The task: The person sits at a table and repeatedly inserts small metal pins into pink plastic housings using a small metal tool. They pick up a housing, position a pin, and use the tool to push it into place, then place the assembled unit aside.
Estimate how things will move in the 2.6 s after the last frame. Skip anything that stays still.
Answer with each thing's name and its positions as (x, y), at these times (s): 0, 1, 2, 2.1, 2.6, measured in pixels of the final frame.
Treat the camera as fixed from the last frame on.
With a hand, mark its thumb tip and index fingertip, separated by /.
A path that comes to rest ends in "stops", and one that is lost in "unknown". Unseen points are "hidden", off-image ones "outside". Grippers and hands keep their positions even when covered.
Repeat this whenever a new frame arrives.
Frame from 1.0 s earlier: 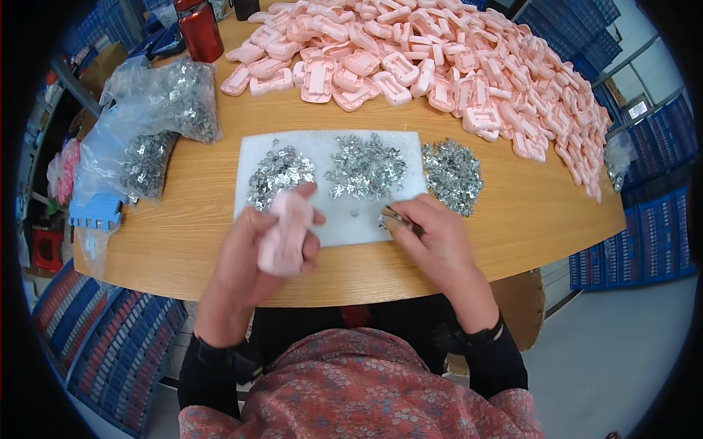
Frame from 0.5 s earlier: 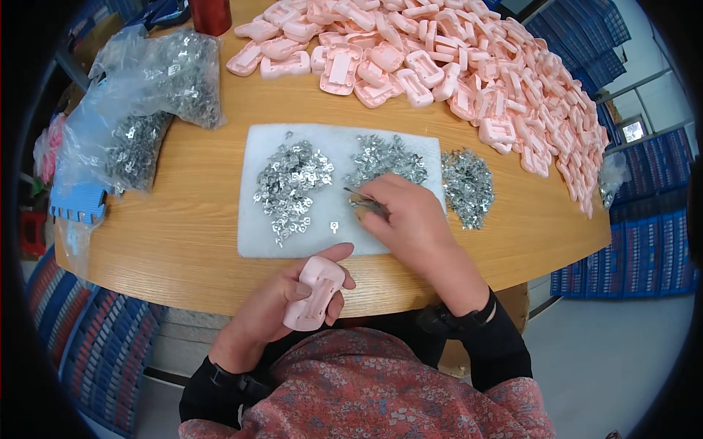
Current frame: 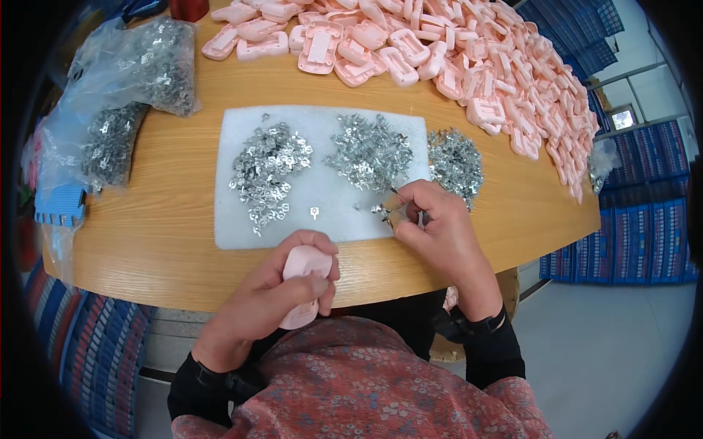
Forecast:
pink plastic housing: (304, 285) (400, 206) (258, 277) (254, 280) (286, 285)
metal tweezers: (404, 211) (433, 203) (314, 206) (315, 198) (328, 235)
small flat metal pin: (314, 212) hidden (293, 206) (290, 194) (301, 242)
left hand: (321, 287)/(334, 249) (400, 206)/(398, 199) (244, 227)/(282, 220) (239, 230)/(279, 223) (291, 231)/(312, 242)
right hand: (400, 223)/(401, 206) (430, 216)/(433, 203) (329, 216)/(325, 201) (323, 212)/(322, 199) (330, 238)/(323, 223)

